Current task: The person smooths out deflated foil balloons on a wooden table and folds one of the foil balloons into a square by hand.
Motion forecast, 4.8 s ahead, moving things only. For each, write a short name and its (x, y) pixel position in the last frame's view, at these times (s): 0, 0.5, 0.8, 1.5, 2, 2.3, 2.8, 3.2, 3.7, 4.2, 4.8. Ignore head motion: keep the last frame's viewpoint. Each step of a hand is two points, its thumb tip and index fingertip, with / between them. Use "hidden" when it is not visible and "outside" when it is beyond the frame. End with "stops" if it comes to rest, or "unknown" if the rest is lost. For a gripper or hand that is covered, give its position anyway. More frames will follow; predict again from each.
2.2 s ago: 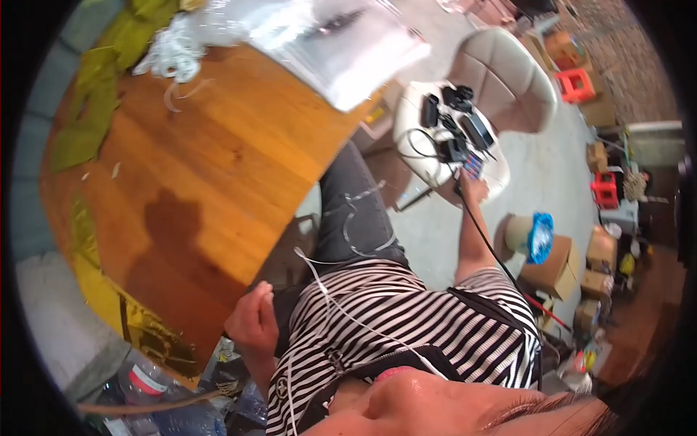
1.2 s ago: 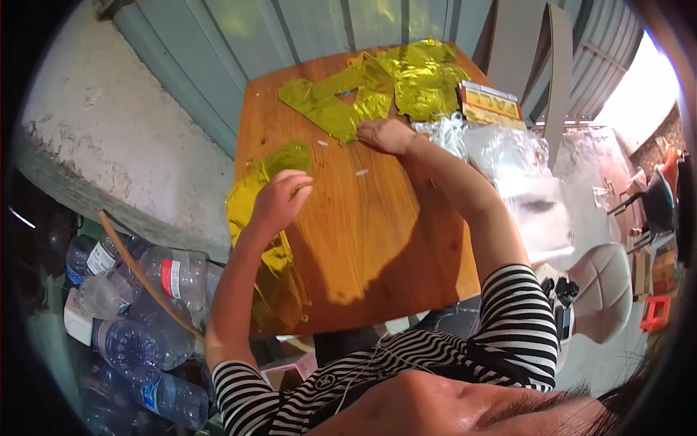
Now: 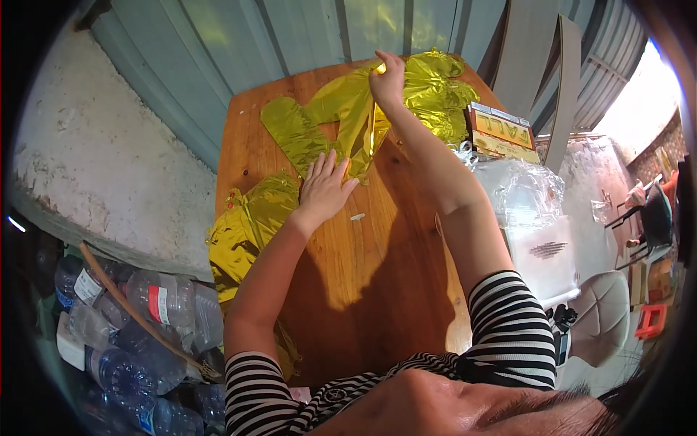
gold foil letter A balloon: (348, 114) (327, 140) (334, 140) (325, 133) (327, 132) (326, 136) (327, 129) (367, 38) hidden hidden (515, 113)
left hand: (353, 181)/(342, 157) (346, 169)/(344, 160) (349, 164)/(346, 164) (343, 155)/(332, 156) (332, 153)/(329, 156) (331, 161)/(327, 160) (355, 168)/(348, 153) (357, 170)/(351, 152) (357, 169)/(349, 152) (356, 150)/(340, 153) (376, 88)/(363, 64)
right hand: (371, 72)/(377, 52) (362, 158)/(354, 148) (363, 183)/(357, 170) (335, 184)/(337, 163) (335, 172)/(337, 167) (337, 149)/(343, 147) (338, 96)/(343, 93) outside unknown

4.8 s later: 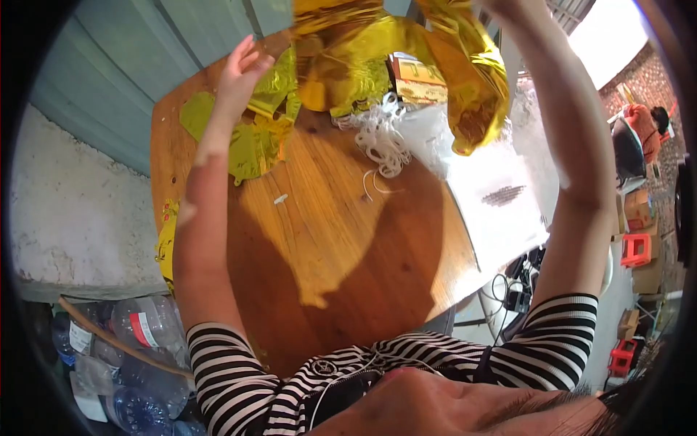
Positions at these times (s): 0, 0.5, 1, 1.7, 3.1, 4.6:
gold foil letter A balloon: (397, 44) (343, 261) (334, 295) (331, 274) stops
thin white cable: hidden (424, 338) (424, 338) (424, 338) (327, 390) (343, 410)
left hand: (260, 64)/(244, 42) (245, 256)/(253, 243) (295, 328)/(288, 305) (285, 334)/(284, 320) (295, 380)/(298, 378) (347, 416)/(341, 415)
right hand: outside (352, 343)/(341, 342) (380, 355)/(369, 340) (441, 324)/(443, 320) (352, 388)/(332, 381) (356, 407)/(362, 395)

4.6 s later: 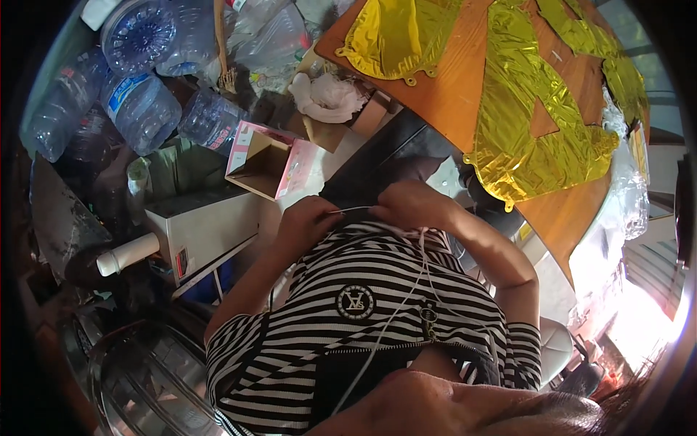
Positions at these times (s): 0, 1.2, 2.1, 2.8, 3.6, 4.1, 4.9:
gold foil letter L balloon: (397, 27) (397, 27) outside (419, 5) (420, 1) outside outside
thin white cable: (357, 208) hidden (452, 224) stops
left hand: (337, 219)/(334, 212) (316, 204)/(319, 185) (375, 67)/(376, 60) (386, 75)/(385, 52) (385, 53)/(381, 44) (396, 38)/(384, 23) (414, 55)/(416, 40)
right hand: (372, 221)/(384, 220) (418, 220)/(419, 210) (404, 91)/(405, 74) (423, 46)/(422, 49) (442, 33)/(428, 23) (436, 38)/(423, 22) outside

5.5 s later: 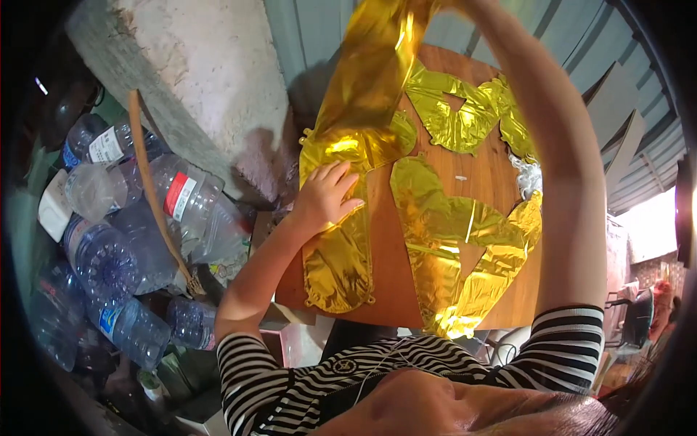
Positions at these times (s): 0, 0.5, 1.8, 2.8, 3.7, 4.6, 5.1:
gold foil letter L balloon: (370, 71) (499, 92) (490, 206) (466, 247) (461, 245) stops
left hand: (359, 201)/(357, 174) (367, 185)/(361, 166) (489, 118)/(486, 121) (452, 201)/(456, 176) (443, 214)/(453, 193) (432, 217)/(444, 198) (434, 216)/(443, 196)
right hand: outside (566, 41)/(555, 30) (531, 287)/(538, 283) (444, 338)/(443, 329) stops

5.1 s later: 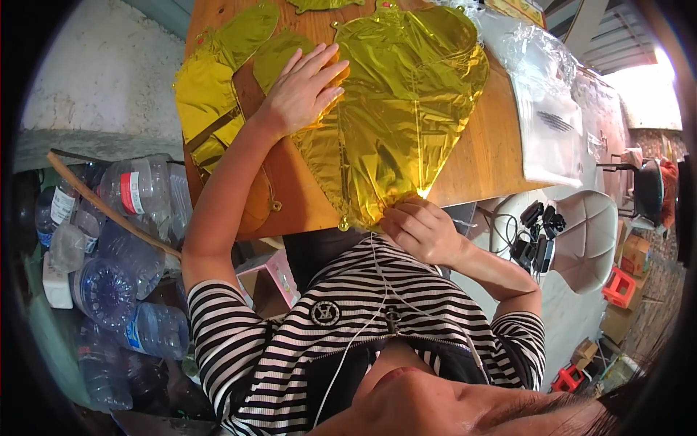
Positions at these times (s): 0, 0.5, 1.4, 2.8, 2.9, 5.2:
gold foil letter F balloon: hidden outside outside outside outside (611, 133)
left hand: (338, 88)/(342, 61) (363, 122)/(369, 99) (361, 124)/(368, 102) outside outside outside
right hand: (393, 235)/(390, 221) (433, 132)/(434, 114) outside outside outside unknown

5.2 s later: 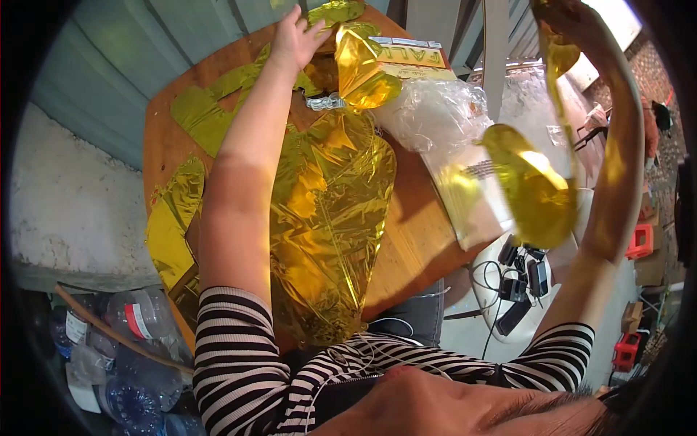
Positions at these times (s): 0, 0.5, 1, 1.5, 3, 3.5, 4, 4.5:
gold foil letter F balloon: (539, 153) (415, 114) (347, 122) (345, 145) (327, 229) (320, 231) (316, 236) (328, 241)
left hand: (289, 7)/(304, 11) (286, 78)/(289, 97) (288, 133)/(262, 133) (244, 101)/(247, 99) (273, 141)/(266, 121) (273, 139)/(266, 122) (268, 156)/(267, 143) (305, 255)/(311, 233)
right hand: (544, 12)/(548, 5) outside outside (557, 131)/(556, 99) (351, 337)/(328, 333) (347, 342)/(324, 333) (344, 346)/(328, 332) (367, 327)/(361, 322)

